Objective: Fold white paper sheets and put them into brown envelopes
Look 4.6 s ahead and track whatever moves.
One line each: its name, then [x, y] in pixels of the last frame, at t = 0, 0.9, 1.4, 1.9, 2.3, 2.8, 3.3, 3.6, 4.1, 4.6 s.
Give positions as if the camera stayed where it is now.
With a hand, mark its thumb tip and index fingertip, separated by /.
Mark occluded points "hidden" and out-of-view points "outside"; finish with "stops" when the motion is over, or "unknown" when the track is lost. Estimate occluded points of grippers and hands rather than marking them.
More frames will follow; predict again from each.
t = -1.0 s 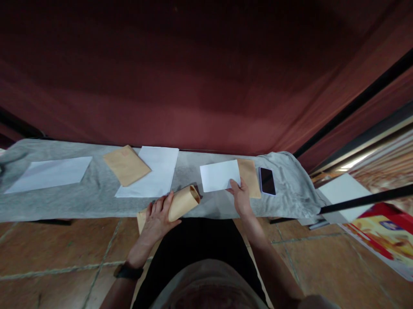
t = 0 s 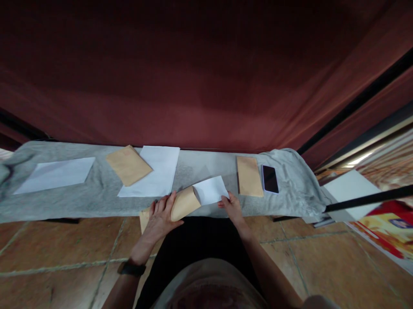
brown envelope: [174, 208] [181, 204] [186, 204] [185, 203] [185, 203] [193, 193] [194, 185] stops
left hand: [178, 218]/[173, 193] [185, 217]/[183, 191] [189, 217]/[189, 190] [189, 216]/[189, 190] unknown
right hand: [221, 195]/[220, 196] [215, 198]/[212, 199] [210, 199]/[207, 205] [209, 201]/[207, 202] [209, 201]/[209, 199] [212, 197]/[210, 198] unknown

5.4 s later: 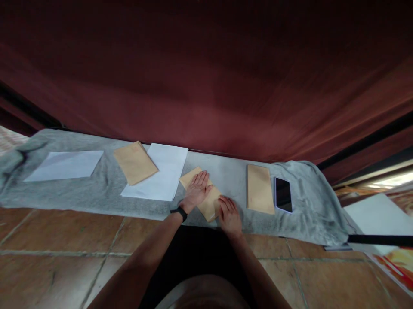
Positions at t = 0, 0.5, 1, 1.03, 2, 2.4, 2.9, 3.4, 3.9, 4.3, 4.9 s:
brown envelope: [203, 193] [203, 190] [202, 190] [202, 190] [215, 186] stops
left hand: [210, 187]/[208, 175] [219, 206]/[219, 193] [221, 217]/[224, 208] [221, 217]/[224, 208] [210, 211]/[214, 206] [211, 211]/[214, 207] [208, 213]/[214, 207] [208, 216]/[216, 209] [208, 217]/[217, 210] [215, 206]/[218, 202] [227, 182]/[229, 172]
right hand: [222, 209]/[217, 201] [227, 207]/[223, 198] [223, 193]/[220, 193] [222, 193]/[220, 192] [220, 189]/[219, 178] [221, 183]/[221, 172] [220, 197]/[219, 186] [219, 215]/[217, 202] [221, 216]/[216, 208] stops

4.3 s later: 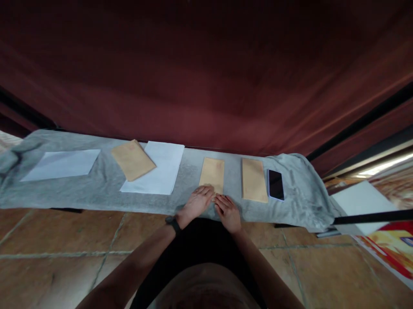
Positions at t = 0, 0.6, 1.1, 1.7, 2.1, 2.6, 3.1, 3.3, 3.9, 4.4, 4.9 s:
left hand: [212, 198]/[214, 194] [222, 176]/[224, 166] [223, 179]/[226, 170] [220, 189]/[224, 181] [215, 195]/[219, 191] [206, 197]/[209, 196] [206, 198]/[209, 196] [206, 198]/[209, 196] [203, 197]/[209, 196] [211, 209]/[216, 198] [210, 212]/[206, 196]
right hand: [216, 206]/[212, 199] [216, 206]/[212, 198] [216, 206]/[212, 197] [217, 205]/[212, 199] [217, 202]/[213, 199] [217, 200]/[213, 199] [217, 186]/[213, 180] [216, 193]/[211, 186] [205, 211]/[205, 199] [215, 211]/[212, 198] [216, 210]/[214, 199]

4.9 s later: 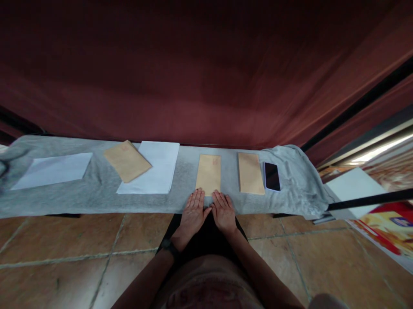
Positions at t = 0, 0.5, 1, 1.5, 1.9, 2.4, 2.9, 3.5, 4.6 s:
left hand: [209, 208]/[204, 192] [201, 208]/[204, 193] [209, 209]/[205, 193] [209, 210]/[207, 196] [202, 209]/[206, 195] [206, 210]/[200, 193] [213, 209]/[214, 196] [201, 196]/[200, 187] [207, 194]/[205, 195]
right hand: [214, 205]/[212, 195] [202, 203]/[203, 191] [207, 180]/[207, 171] [206, 183]/[210, 174] [206, 206]/[207, 193] [212, 207]/[215, 194] [215, 207]/[214, 194] [213, 203]/[215, 193] [209, 193]/[204, 195]

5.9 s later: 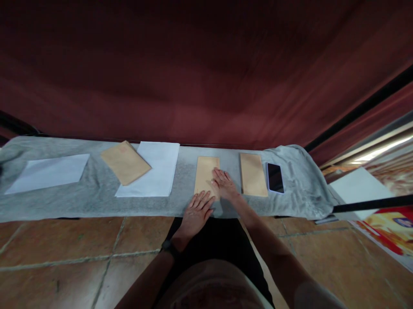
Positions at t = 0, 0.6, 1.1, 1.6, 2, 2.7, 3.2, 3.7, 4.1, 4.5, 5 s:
left hand: [211, 210]/[216, 199] [211, 211]/[217, 201] [211, 211]/[217, 201] [211, 212]/[215, 203] [209, 213]/[213, 202] [220, 214]/[218, 195] [222, 204]/[221, 189] [224, 181]/[222, 169] [220, 173]/[215, 161] [209, 173]/[203, 163] [204, 193]/[203, 179]
right hand: [214, 182]/[212, 172] [212, 169]/[214, 160] [212, 183]/[212, 172] [211, 200]/[209, 188] [212, 211]/[211, 196] [214, 215]/[212, 203] [214, 215]/[212, 203] [213, 215]/[211, 198] stops

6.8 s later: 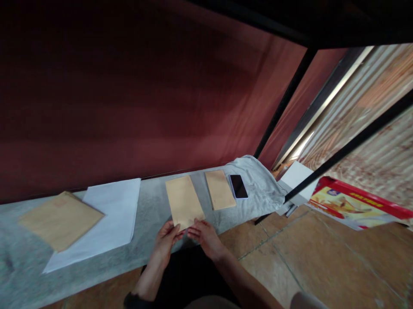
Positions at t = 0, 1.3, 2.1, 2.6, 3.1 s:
brown envelope: [185, 203] [218, 189] stops
right hand: [196, 220]/[195, 224] [222, 204]/[222, 208] [218, 210]/[219, 213] [217, 212]/[218, 214] [218, 214]/[217, 214]

